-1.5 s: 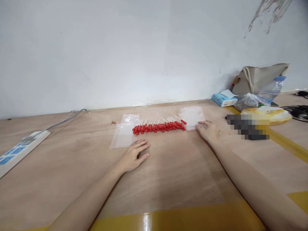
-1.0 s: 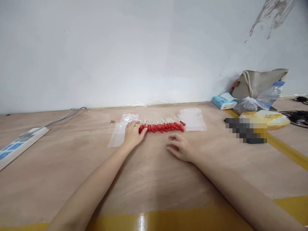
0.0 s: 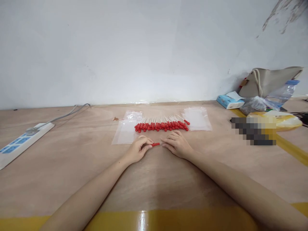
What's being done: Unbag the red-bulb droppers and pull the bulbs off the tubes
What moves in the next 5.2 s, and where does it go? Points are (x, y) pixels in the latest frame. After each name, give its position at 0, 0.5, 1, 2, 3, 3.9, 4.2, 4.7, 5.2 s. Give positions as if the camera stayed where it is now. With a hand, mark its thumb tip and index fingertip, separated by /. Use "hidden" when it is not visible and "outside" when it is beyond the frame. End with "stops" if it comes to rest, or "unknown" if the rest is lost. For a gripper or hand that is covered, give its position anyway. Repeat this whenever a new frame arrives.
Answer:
red rubber dropper bulb: (154, 145) (154, 143) (149, 140) hidden (147, 135) (147, 135) (147, 135) (147, 135) hidden
red rubber dropper bulb: hidden hidden hidden hidden (157, 143) (157, 148) (146, 140) (142, 133) hidden
clear dropper tube: hidden hidden hidden hidden (166, 144) (164, 148) (170, 137) (172, 135) hidden
left hand: (152, 145)/(154, 146) (158, 144)/(159, 144) (151, 141)/(151, 141) (158, 127)/(154, 125) (153, 144)/(154, 142) (157, 148)/(157, 149) (144, 142)/(147, 140) (145, 133)/(145, 132) (151, 131)/(150, 127)
right hand: (164, 146)/(161, 141) (164, 145)/(162, 144) (170, 142)/(167, 141) (169, 141)/(169, 135) (166, 145)/(163, 142) (167, 148)/(165, 148) (175, 140)/(170, 136) (175, 137)/(173, 137) (172, 138)/(171, 134)

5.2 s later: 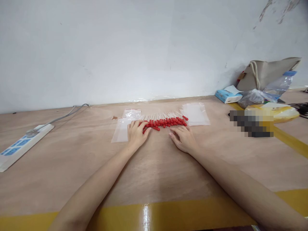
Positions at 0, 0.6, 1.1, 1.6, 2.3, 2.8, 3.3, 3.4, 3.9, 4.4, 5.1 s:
red rubber dropper bulb: hidden (150, 135) (155, 139) (156, 144) (155, 146) (144, 130) (140, 132) (140, 132) hidden hidden hidden
clear dropper tube: hidden (162, 129) (164, 140) (163, 144) (162, 145) (169, 129) hidden hidden hidden hidden hidden
red rubber dropper bulb: hidden hidden hidden hidden hidden hidden hidden hidden hidden (149, 141) (157, 142)
left hand: (150, 128)/(148, 124) (147, 135)/(148, 134) (154, 143)/(156, 136) (156, 145)/(155, 145) (154, 145)/(155, 145) (141, 133)/(143, 128) (144, 134)/(141, 130) (144, 133)/(141, 130) (144, 123)/(143, 122) (145, 142)/(146, 141) (157, 145)/(158, 141)
right hand: (170, 134)/(170, 130) (170, 137)/(170, 124) (166, 142)/(162, 138) (165, 143)/(164, 143) (167, 144)/(164, 144) (174, 133)/(171, 129) (171, 136)/(172, 135) (170, 138)/(171, 135) (172, 133)/(172, 131) (168, 142)/(166, 126) (167, 143)/(164, 141)

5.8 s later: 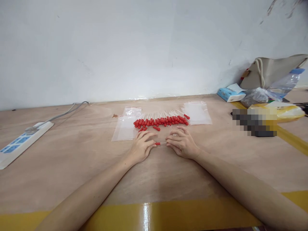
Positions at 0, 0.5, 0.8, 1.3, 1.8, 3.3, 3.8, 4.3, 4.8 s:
red rubber dropper bulb: (157, 144) (142, 139) (135, 128) hidden hidden hidden hidden hidden hidden
clear dropper tube: (164, 144) (169, 136) (175, 128) hidden hidden hidden hidden hidden hidden
red rubber dropper bulb: hidden hidden hidden hidden hidden (158, 140) (159, 143) (159, 143) (135, 130)
clear dropper tube: hidden hidden hidden hidden hidden (166, 139) (166, 142) (166, 143) (177, 126)
left hand: (155, 145)/(155, 146) (142, 140)/(145, 138) (136, 133)/(139, 125) (144, 132)/(141, 129) (144, 122)/(140, 120) (158, 143)/(161, 137) (157, 144)/(158, 144) (155, 144)/(157, 146) (138, 131)/(136, 127)
right hand: (169, 143)/(166, 142) (174, 137)/(171, 137) (180, 130)/(177, 126) (177, 133)/(177, 133) (175, 132)/(177, 133) (169, 140)/(165, 138) (170, 140)/(167, 141) (171, 141)/(168, 141) (181, 129)/(180, 127)

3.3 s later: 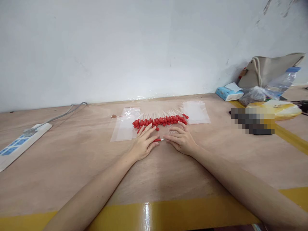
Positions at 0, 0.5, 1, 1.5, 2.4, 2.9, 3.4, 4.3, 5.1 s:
red rubber dropper bulb: (157, 140) (158, 142) (158, 143) (134, 130) hidden hidden hidden hidden hidden
clear dropper tube: (165, 139) (165, 142) (165, 142) (176, 126) hidden hidden hidden hidden hidden
red rubber dropper bulb: hidden hidden hidden hidden hidden (130, 118) (153, 139) (134, 136) (128, 128)
clear dropper tube: hidden hidden hidden hidden hidden (135, 108) (164, 137) (168, 131) hidden
left hand: (157, 143)/(160, 137) (156, 144)/(157, 144) (155, 144)/(157, 146) (137, 132)/(135, 127) (132, 122)/(129, 124) (129, 120)/(128, 122) (151, 140)/(149, 139) (133, 137)/(135, 133) (134, 127)/(130, 127)
right hand: (168, 140)/(164, 138) (169, 140)/(167, 141) (170, 140)/(167, 141) (180, 129)/(179, 127) (174, 133)/(176, 130) (181, 125)/(179, 127) (167, 139)/(164, 132) (175, 134)/(171, 130) (173, 136)/(172, 133)

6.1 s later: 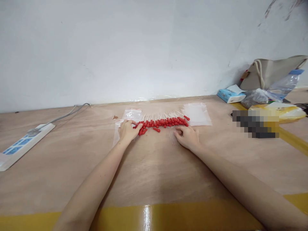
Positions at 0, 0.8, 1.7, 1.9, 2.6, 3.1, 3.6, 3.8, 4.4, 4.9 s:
red rubber dropper bulb: hidden (149, 136) (153, 145) (153, 146) (154, 147) (148, 143) (128, 130) (130, 131) hidden hidden
clear dropper tube: hidden (161, 129) (161, 145) (161, 146) (161, 146) (163, 143) (170, 129) (168, 130) hidden hidden
left hand: (142, 124)/(137, 125) (146, 138)/(145, 137) (154, 145)/(153, 146) (154, 146)/(152, 147) (153, 147)/(152, 149) (145, 142)/(148, 144) (132, 130)/(131, 126) (136, 132)/(133, 131) (134, 128)/(131, 127) (139, 123)/(137, 126)
right hand: (176, 132)/(175, 131) (174, 132)/(175, 123) (165, 144)/(160, 143) (165, 145)/(162, 144) (166, 146)/(162, 145) (173, 142)/(166, 141) (173, 131)/(171, 130) (171, 133)/(168, 133) (165, 138)/(167, 136) (170, 133)/(170, 134)

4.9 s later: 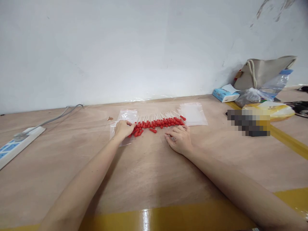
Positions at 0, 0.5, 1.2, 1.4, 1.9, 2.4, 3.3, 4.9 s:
red rubber dropper bulb: hidden (151, 142) (153, 146) (153, 148) (146, 145) (130, 126) hidden hidden
clear dropper tube: hidden (163, 141) (161, 146) (160, 148) (167, 137) (165, 132) hidden hidden
left hand: (135, 124)/(132, 127) (149, 144)/(148, 142) (154, 149)/(154, 146) (153, 149)/(152, 150) (147, 145)/(148, 147) (131, 129)/(129, 125) (152, 132)/(153, 130) (135, 124)/(133, 127)
right hand: (167, 134)/(166, 135) (163, 143)/(165, 126) (162, 146)/(161, 145) (163, 147)/(163, 146) (170, 139)/(167, 138) (167, 134)/(166, 135) stops

